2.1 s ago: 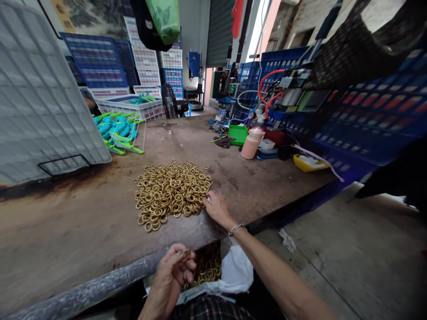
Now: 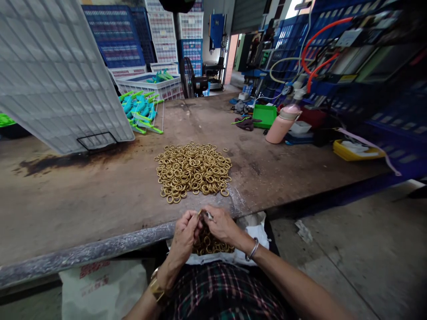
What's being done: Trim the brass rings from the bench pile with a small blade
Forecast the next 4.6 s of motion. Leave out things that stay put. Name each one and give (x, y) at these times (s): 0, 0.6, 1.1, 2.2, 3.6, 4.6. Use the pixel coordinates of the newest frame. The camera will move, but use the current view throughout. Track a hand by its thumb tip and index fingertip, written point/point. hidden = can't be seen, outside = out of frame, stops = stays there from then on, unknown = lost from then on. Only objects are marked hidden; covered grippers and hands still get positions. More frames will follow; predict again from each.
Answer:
small trimming blade: (208, 215) (203, 218) (203, 216) (227, 196) (246, 200) (223, 203)
brass ring: (201, 213) (199, 214) (199, 216) (199, 227) hidden hidden
brass ring: hidden hidden hidden hidden (236, 204) (214, 210)
left hand: (198, 213)/(200, 221) (200, 214)/(201, 220) (199, 215)/(198, 223) (201, 219)/(203, 229) (240, 202)/(237, 208) (215, 208)/(213, 217)
right hand: (205, 215)/(203, 219) (208, 220)/(202, 217) (207, 219)/(202, 215) (225, 198)/(224, 193) (238, 200)/(239, 206) (216, 201)/(215, 209)

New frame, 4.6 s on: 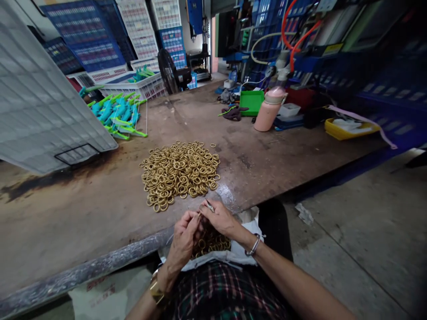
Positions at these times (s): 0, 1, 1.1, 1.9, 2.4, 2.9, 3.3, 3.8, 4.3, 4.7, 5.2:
small trimming blade: (209, 206) (198, 221) (198, 221) (216, 184) (212, 200) (202, 209) (207, 209) (202, 222) (221, 179) (220, 175) (206, 209)
brass ring: (199, 215) (191, 217) (191, 218) (189, 228) hidden hidden hidden hidden hidden hidden hidden
brass ring: hidden hidden hidden hidden (201, 202) (193, 212) (196, 216) (194, 217) (195, 225) (190, 226) hidden
left hand: (199, 215)/(199, 223) (188, 218)/(191, 227) (188, 219)/(190, 228) (190, 223)/(191, 221) (186, 212)/(187, 214) (192, 213)/(194, 221) (194, 218)/(196, 224) (195, 220)/(195, 228) (194, 225)/(198, 237) (191, 225)/(192, 220) (185, 215)/(187, 213)
right hand: (201, 206)/(201, 214) (202, 224)/(196, 219) (201, 223)/(196, 220) (217, 185)/(215, 183) (205, 198)/(205, 201) (194, 209)/(196, 214) (199, 208)/(198, 215) (206, 224)/(199, 220) (221, 183)/(220, 180) (219, 177)/(220, 175) (200, 209)/(198, 209)

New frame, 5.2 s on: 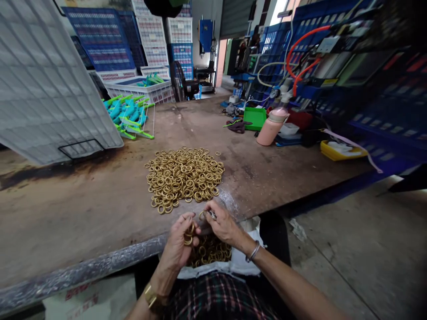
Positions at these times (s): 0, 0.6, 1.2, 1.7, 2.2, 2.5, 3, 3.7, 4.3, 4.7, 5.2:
small trimming blade: (212, 214) (209, 215) (206, 216) (207, 217) (200, 224) (200, 226) (212, 196) (205, 179) (208, 206) (206, 210) (204, 211)
brass ring: (202, 215) (196, 217) (195, 219) (196, 222) (195, 222) (195, 223) (195, 224) hidden hidden hidden hidden
left hand: (193, 217)/(193, 216) (194, 218)/(194, 220) (194, 218)/(196, 224) (196, 222)/(195, 227) (194, 221)/(193, 229) (193, 223)/(193, 231) (193, 223)/(193, 231) (184, 220)/(184, 224) (195, 226)/(197, 218) (194, 220)/(196, 223) (192, 221)/(192, 227)
right hand: (206, 213)/(205, 213) (200, 215)/(201, 217) (198, 217)/(199, 220) (199, 215)/(198, 221) (204, 230)/(197, 227) (204, 231)/(197, 227) (213, 199)/(208, 196) (206, 181)/(202, 180) (199, 208)/(199, 212) (196, 213)/(197, 221) (196, 211)/(197, 220)

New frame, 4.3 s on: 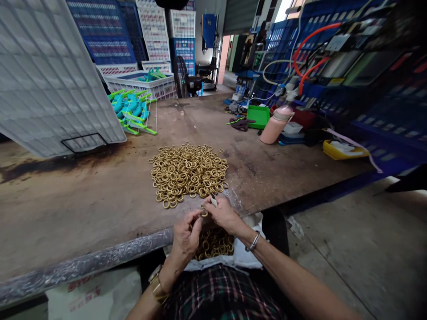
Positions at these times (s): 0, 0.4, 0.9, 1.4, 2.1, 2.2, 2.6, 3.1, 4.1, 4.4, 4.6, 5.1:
small trimming blade: (213, 201) (212, 205) (209, 206) (201, 217) (202, 220) (201, 219) (230, 184) (229, 182) (208, 209) (207, 210) (209, 212) (200, 221)
brass ring: (204, 212) (201, 214) (198, 214) (197, 214) (197, 217) (196, 222) (196, 224) hidden hidden hidden hidden hidden
left hand: (201, 220)/(203, 212) (200, 215)/(201, 217) (199, 215)/(198, 221) (196, 214)/(195, 220) (198, 219)/(196, 227) (200, 221)/(198, 230) (198, 218)/(199, 225) (197, 218)/(195, 221) (197, 215)/(199, 220) (195, 217)/(196, 224) stops
right hand: (205, 203)/(204, 207) (201, 207)/(203, 215) (201, 206)/(202, 214) (206, 220)/(199, 218) (206, 223)/(200, 222) (209, 222)/(204, 220) (227, 186)/(226, 185) (228, 184)/(228, 183) (199, 211)/(200, 216) (198, 211)/(196, 216) (201, 212)/(199, 216) (206, 224)/(198, 221)

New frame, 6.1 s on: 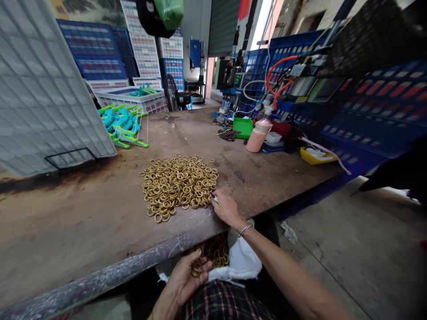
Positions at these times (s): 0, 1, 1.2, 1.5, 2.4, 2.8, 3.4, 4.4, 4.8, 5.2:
small trimming blade: (215, 197) (220, 194) (218, 200) (217, 221) (205, 231) (203, 228) (197, 239) (202, 235) (198, 243) (215, 205)
brass ring: hidden hidden hidden (207, 221) (196, 234) (193, 235) (192, 235) (193, 240) (194, 239) (197, 240)
left hand: (201, 249)/(201, 254) (193, 254)/(188, 254) (197, 256)/(196, 260) (204, 237)/(197, 235) (195, 237)/(197, 243) (192, 237)/(193, 243) (192, 235)/(193, 244) (194, 240)/(196, 250) (195, 241)/(195, 253) (199, 242)/(202, 250)
right hand: (213, 199)/(214, 197) (217, 196)/(214, 197) (215, 201)/(211, 197) (213, 220)/(205, 217) (196, 230)/(196, 238) (196, 227)/(192, 232) (199, 241)/(194, 240) (204, 237)/(198, 238) (204, 246)/(197, 244) (217, 210)/(213, 207)

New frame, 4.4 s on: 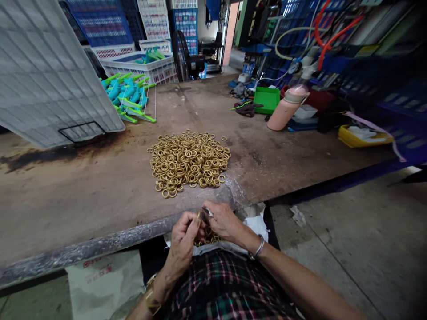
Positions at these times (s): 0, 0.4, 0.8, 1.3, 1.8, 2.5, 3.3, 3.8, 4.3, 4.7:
small trimming blade: (208, 212) (204, 219) (224, 185) (224, 176) (215, 197) (208, 202) (203, 210) (221, 191) (221, 188) (214, 198)
brass ring: (199, 217) (200, 216) (203, 218) (194, 226) hidden hidden hidden hidden hidden hidden
brass ring: hidden hidden hidden hidden (204, 202) (199, 209) (198, 208) (195, 215) (192, 223) hidden
left hand: (200, 218)/(202, 227) (200, 219)/(200, 229) (204, 221)/(208, 228) (197, 214)/(196, 219) (201, 206)/(200, 203) (197, 209)/(200, 216) (199, 209)/(198, 216) (197, 211)/(201, 220) (194, 209)/(194, 213) (198, 205)/(197, 200)
right hand: (210, 215)/(204, 215) (210, 223)/(203, 220) (226, 190)/(222, 186) (226, 178)/(225, 175) (207, 198)/(207, 200) (199, 203)/(201, 210) (208, 213)/(202, 212) (219, 192)/(217, 188) (224, 189)/(219, 185) (205, 200)/(206, 205)

